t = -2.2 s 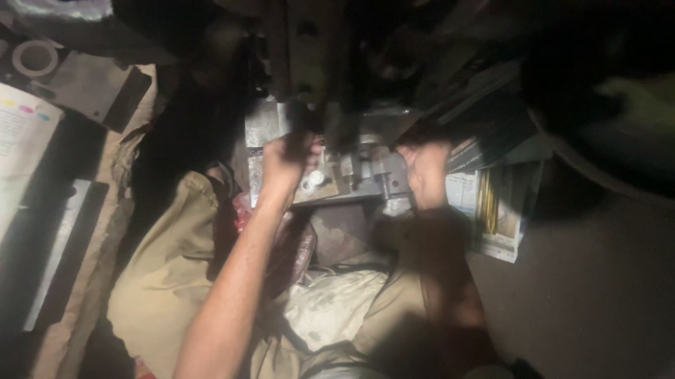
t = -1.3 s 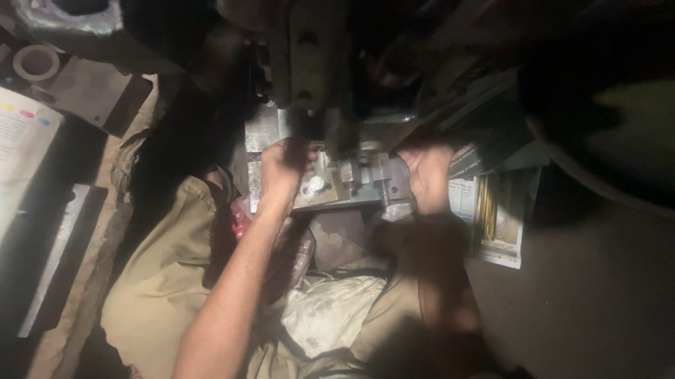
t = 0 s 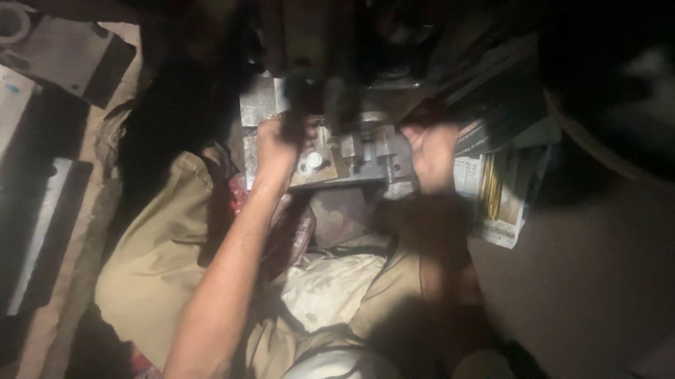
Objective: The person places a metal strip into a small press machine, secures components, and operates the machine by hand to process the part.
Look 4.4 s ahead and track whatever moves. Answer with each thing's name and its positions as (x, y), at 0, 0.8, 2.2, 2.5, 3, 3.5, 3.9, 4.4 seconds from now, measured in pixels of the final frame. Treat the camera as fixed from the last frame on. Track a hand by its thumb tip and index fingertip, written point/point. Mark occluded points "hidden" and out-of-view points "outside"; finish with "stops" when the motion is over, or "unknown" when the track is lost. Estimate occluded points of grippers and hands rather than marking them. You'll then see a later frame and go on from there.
perforated brass strip: hidden hidden (272, 112) (268, 114) (260, 110) (257, 102) (254, 97) (250, 95)
left hand: (299, 112)/(312, 125) (298, 113)/(309, 123) (285, 112)/(296, 130) (290, 116)/(300, 130) (298, 111)/(308, 121) (293, 105)/(303, 112) (292, 95)/(302, 109) (298, 96)/(305, 106)
right hand: (433, 106)/(426, 110) (430, 109)/(425, 114) (431, 121)/(426, 126) (424, 122)/(419, 127) (427, 112)/(420, 113) (421, 89)/(412, 81) (413, 92)/(409, 86) (409, 93)/(399, 83)

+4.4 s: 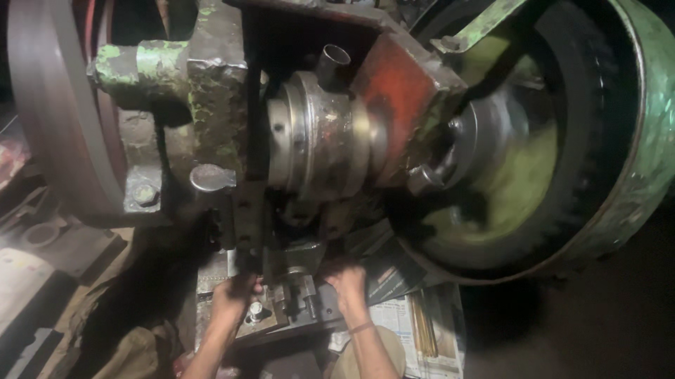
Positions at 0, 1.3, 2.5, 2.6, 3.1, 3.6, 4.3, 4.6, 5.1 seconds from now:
perforated brass strip: (216, 279) (224, 287) (240, 290) (239, 289) (237, 284) (234, 287) stops
left hand: (253, 276)/(259, 283) (258, 283)/(267, 286) (259, 283)/(269, 294) stops
right hand: (343, 265)/(335, 259) (356, 263)/(347, 266) (361, 276)/(358, 274) (361, 276)/(358, 275) (361, 278)/(357, 279) (362, 279)/(359, 282) (368, 276)/(368, 282) stops

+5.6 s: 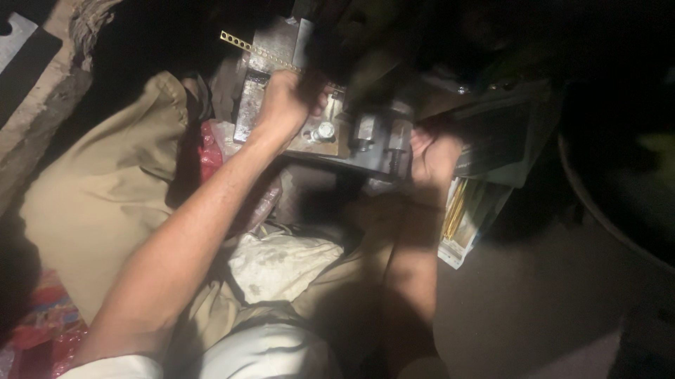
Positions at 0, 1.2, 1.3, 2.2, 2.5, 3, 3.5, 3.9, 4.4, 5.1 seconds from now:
perforated brass strip: (268, 55) (263, 54) (263, 54) (259, 56) (262, 57) (260, 57) (259, 55) (254, 55) stops
left hand: (322, 72)/(326, 98) (325, 79)/(328, 100) (324, 78)/(327, 101) (328, 83)/(331, 95) (330, 82)/(336, 92) (325, 74)/(332, 93) (324, 78)/(330, 95) (335, 79)/(337, 95) stops
right hand: (437, 125)/(433, 132) (436, 126)/(431, 130) (437, 125)/(432, 126) (433, 124)/(432, 125) (434, 127)/(432, 126) (432, 121)/(423, 122) (432, 125)/(427, 125) (439, 124)/(417, 125) (426, 126)/(435, 123) (426, 122)/(422, 125)

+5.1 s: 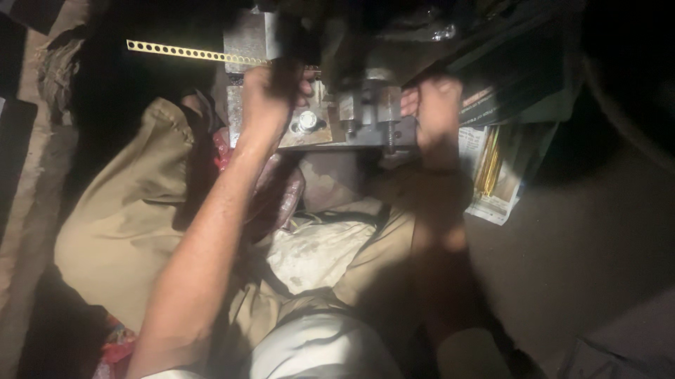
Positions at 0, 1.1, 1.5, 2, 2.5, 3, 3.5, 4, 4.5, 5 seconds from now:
perforated brass strip: (214, 57) (207, 57) (207, 54) (207, 56) (200, 54) (201, 54) (199, 51) (204, 51) (201, 49) (210, 52)
right hand: (418, 82)/(415, 86) (416, 87)/(416, 87) (418, 89)/(418, 87) (420, 89)/(416, 91) (417, 89)/(416, 88) (413, 88)/(403, 97) (401, 91)/(395, 97) (408, 87)/(413, 83) (403, 88)/(393, 94) (397, 76)/(388, 80)

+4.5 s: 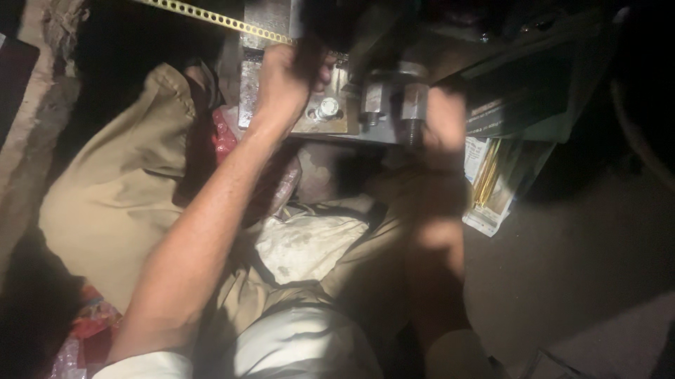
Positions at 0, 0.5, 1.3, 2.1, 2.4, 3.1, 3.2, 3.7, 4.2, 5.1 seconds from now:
perforated brass strip: (224, 20) (235, 24) (232, 23) (279, 26) (269, 29) (275, 25) (271, 21) (260, 18) (246, 10) (248, 22)
left hand: (318, 41)/(329, 65) (320, 47)/(331, 66) (317, 39)/(329, 62) (307, 37)/(311, 44) (293, 35)/(291, 39) (298, 36)/(297, 46) (293, 35)/(293, 43) (274, 39)/(272, 47) (256, 41)/(255, 39) (281, 53)/(294, 41)
right hand: (422, 89)/(411, 93) (421, 75)/(411, 78) (411, 81)/(405, 91) (490, 199)/(494, 199) (480, 204)/(483, 203) (474, 206)/(476, 207) (474, 207)/(476, 207) (474, 206)/(477, 207) (471, 199)/(479, 198) (486, 201)/(485, 202)

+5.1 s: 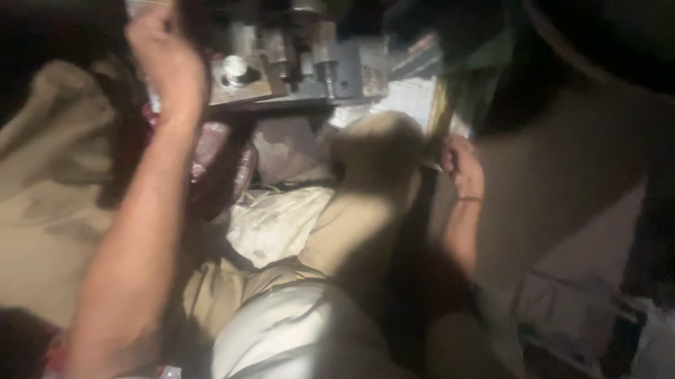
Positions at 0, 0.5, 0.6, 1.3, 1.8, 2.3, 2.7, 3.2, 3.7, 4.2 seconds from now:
perforated brass strip: outside (110, 2) (106, 3) outside (102, 89) hidden hidden hidden hidden hidden
plain brass strip: (444, 121) (425, 124) (422, 124) (403, 54) (370, 56) (366, 48) (387, 94) (459, 87) (406, 46) hidden
left hand: (166, 24)/(178, 7) outside/(160, 19) outside/(158, 22) outside/(98, 21) (161, 97)/(185, 109) unknown
right hand: (448, 141)/(447, 142) (441, 175)/(437, 161) (435, 184)/(432, 169) (379, 55)/(380, 48) (344, 59)/(340, 54) (321, 73)/(319, 59) (285, 142)/(277, 133) (426, 76)/(419, 69) (387, 28)/(383, 20) outside

